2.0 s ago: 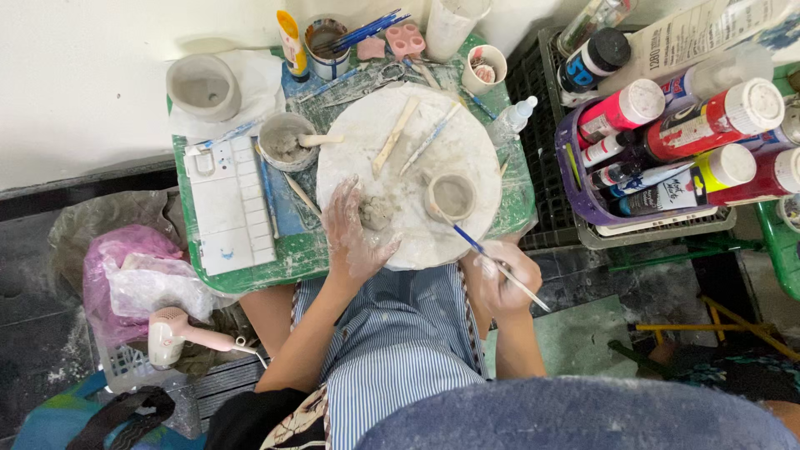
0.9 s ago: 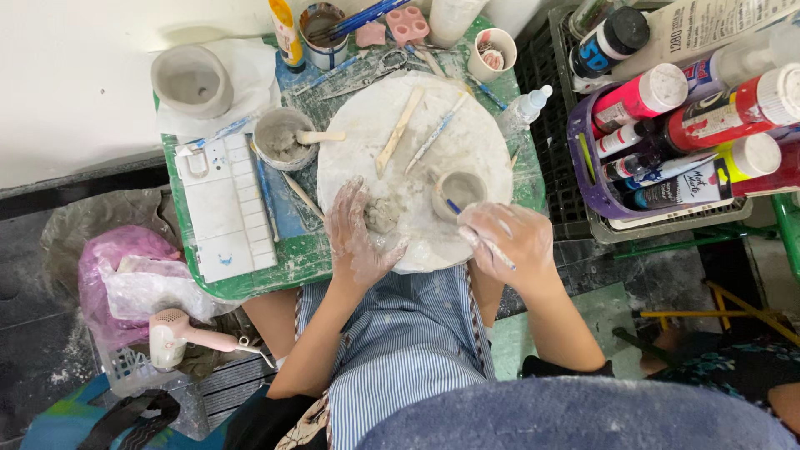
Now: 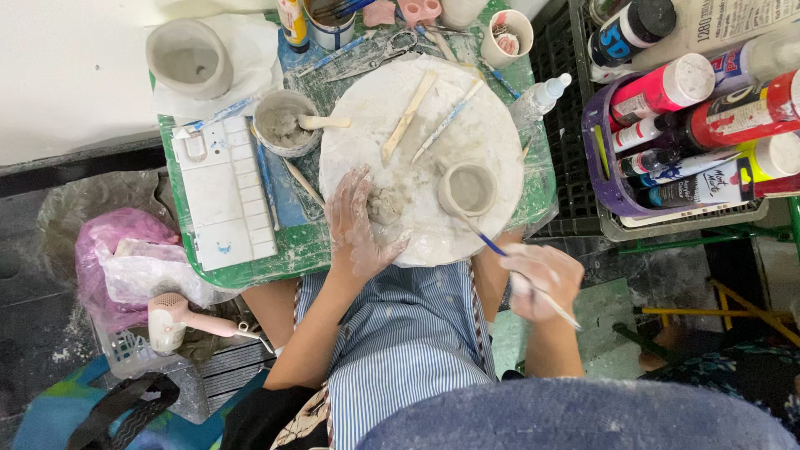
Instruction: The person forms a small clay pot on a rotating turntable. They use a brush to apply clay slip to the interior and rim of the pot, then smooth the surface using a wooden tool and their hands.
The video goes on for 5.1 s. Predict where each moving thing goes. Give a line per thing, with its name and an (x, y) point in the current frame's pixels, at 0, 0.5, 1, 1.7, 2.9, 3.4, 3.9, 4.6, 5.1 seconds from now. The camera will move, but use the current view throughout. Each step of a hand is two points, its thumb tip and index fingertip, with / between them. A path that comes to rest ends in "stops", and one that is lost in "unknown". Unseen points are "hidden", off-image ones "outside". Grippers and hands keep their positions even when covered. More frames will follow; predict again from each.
blue and white paintbrush: (515, 267) (509, 259) (570, 244) (543, 176) (556, 146) outside (562, 82) (532, 194) (557, 198)
cup of clay slip with wooden stick: (288, 122) (288, 122) (288, 122) (288, 122) (267, 105) stops
left hand: (411, 234)/(367, 179) (414, 240)/(369, 183) (374, 242)/(347, 206) (387, 266)/(365, 231) (302, 135)/(226, 78) (302, 175)/(269, 145) (321, 191)/(314, 184) (334, 201)/(312, 177) (336, 200)/(314, 174)
right hand: (514, 266)/(507, 259) (488, 249)/(493, 244) (566, 241)/(576, 234) (551, 187)/(548, 181) (552, 150)/(553, 136) outside (558, 75)/(564, 77) (530, 191)/(528, 185) (553, 190)/(548, 188)

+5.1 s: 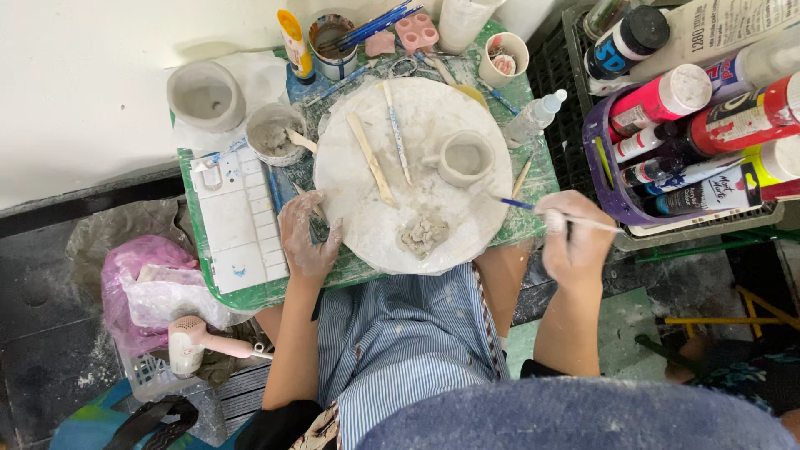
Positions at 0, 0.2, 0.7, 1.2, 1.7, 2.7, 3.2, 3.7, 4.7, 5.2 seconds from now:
blue and white paintbrush: (550, 212) (516, 208) (535, 214) (544, 208) (507, 207) (488, 200) (488, 210) (484, 191) (472, 227) (469, 219)
left hand: (340, 221)/(319, 197) (342, 222)/(321, 198) (342, 224)/(328, 204) (340, 224)/(329, 208) (338, 225)/(328, 209) (348, 235)/(335, 222) stops
right hand: (546, 205)/(541, 203) (519, 205)/(515, 199) (530, 206)/(527, 202) (531, 202)/(528, 199) (505, 200)/(505, 198) (479, 193)/(482, 190) (472, 203)/(488, 204) (466, 184)/(485, 185) (469, 226)/(466, 219) (465, 218)/(464, 212)

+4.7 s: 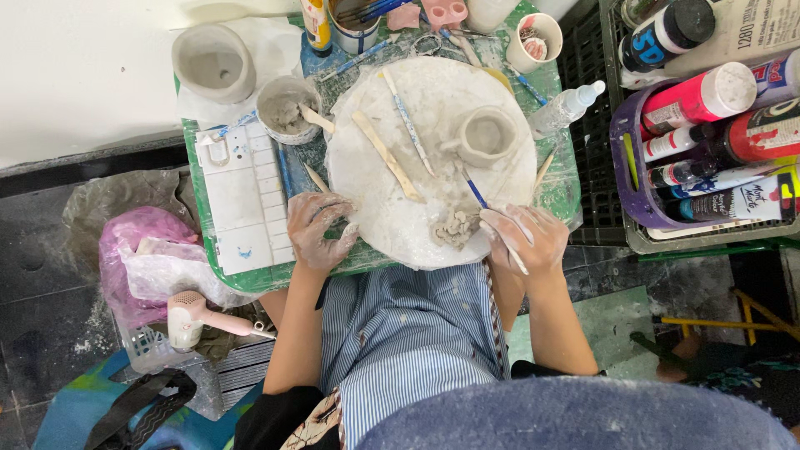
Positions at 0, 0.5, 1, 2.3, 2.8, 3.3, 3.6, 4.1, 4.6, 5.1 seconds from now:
blue and white paintbrush: (492, 220) (490, 211) (500, 204) outside (599, 105) (504, 190) (487, 190) (480, 204) (521, 200) (524, 205)
right hand: (489, 218)/(486, 211) (485, 210)/(485, 204) (499, 201)/(498, 194) outside (618, 111)/(609, 108) (506, 184)/(503, 179) (488, 186)/(488, 183) (476, 201)/(479, 197) (522, 198)/(520, 192) (524, 201)/(519, 196)

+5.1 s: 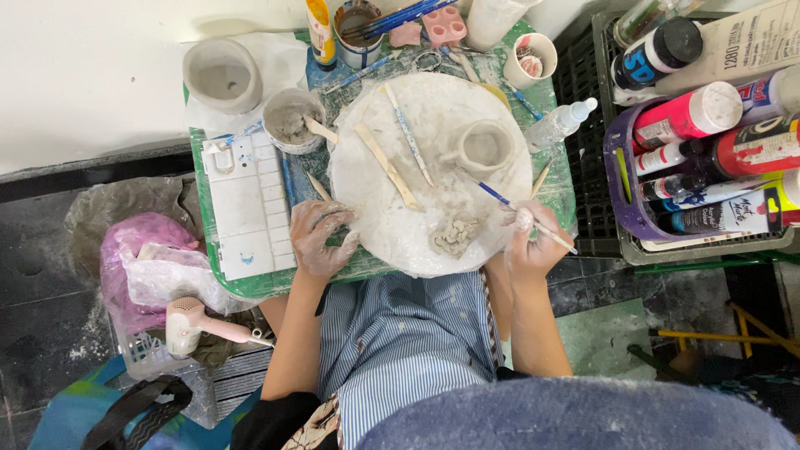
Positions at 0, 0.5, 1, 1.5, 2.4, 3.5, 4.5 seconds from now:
blue and white paintbrush: (520, 214) (501, 216) (504, 222) (519, 226) (500, 216) (490, 223) (492, 225)
right hand: (520, 210)/(515, 206) (498, 219)/(499, 212) (502, 225)/(502, 220) (517, 225)/(511, 217) (496, 216)/(497, 211) (488, 227)/(485, 219) (487, 233)/(488, 221)

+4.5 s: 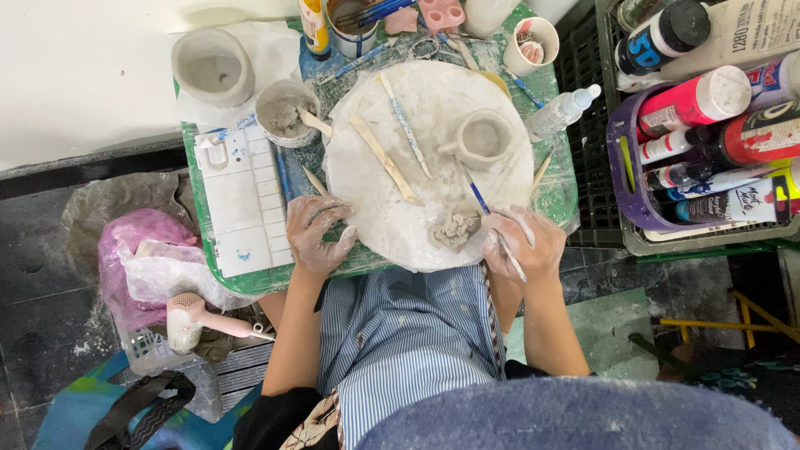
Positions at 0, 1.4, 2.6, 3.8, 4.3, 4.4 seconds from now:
blue and white paintbrush: (492, 221) (501, 225) (517, 190) (559, 207) (560, 221) (526, 215)
right hand: (487, 229)/(488, 217) (502, 229)/(506, 224) (519, 189)/(513, 183) (547, 197)/(544, 197) (545, 211)/(541, 210) (532, 210)/(529, 208)

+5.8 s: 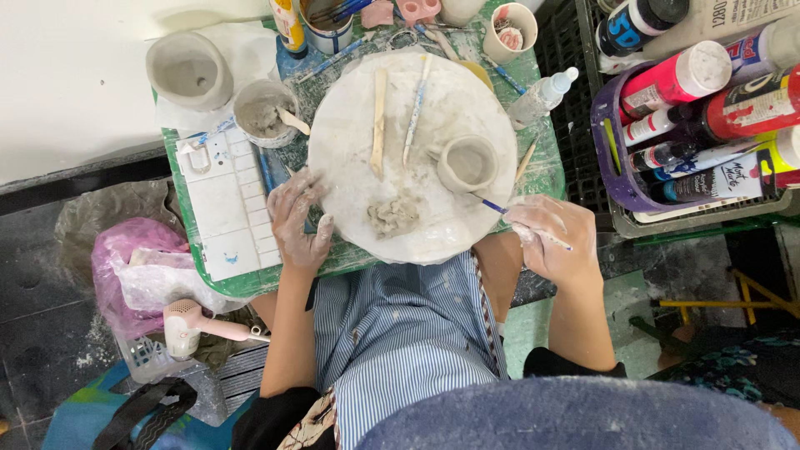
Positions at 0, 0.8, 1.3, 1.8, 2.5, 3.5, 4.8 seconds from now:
blue and white paintbrush: (518, 220) (562, 236) (546, 249) (528, 240) (520, 244) (513, 223) (491, 259)
left hand: (335, 212)/(324, 188) (335, 212)/(323, 191) (337, 208)/(322, 183) (331, 215)/(315, 177) (349, 223)/(316, 187) (401, 249)/(397, 207) (411, 250)/(388, 203)
right hand: (520, 219)/(519, 217) (551, 229)/(545, 224) (533, 242)/(530, 238) (524, 238)/(522, 236) (525, 241)/(523, 240) (523, 212)/(524, 213) (480, 267)/(491, 253)

